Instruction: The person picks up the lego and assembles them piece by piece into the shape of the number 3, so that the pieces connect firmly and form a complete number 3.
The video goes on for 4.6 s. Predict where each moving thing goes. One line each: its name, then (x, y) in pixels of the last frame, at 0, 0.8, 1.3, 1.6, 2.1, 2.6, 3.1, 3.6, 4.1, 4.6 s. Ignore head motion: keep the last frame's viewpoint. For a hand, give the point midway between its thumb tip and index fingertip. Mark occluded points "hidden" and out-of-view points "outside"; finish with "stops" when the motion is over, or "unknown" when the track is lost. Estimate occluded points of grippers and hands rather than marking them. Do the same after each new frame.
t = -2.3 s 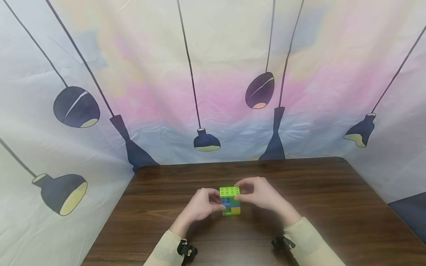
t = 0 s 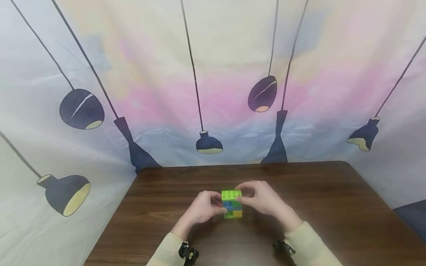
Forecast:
right hand: (231, 196) (231, 196) (231, 196) (231, 196) (231, 196) (234, 203) (236, 205) (237, 202) (238, 202) (238, 206)

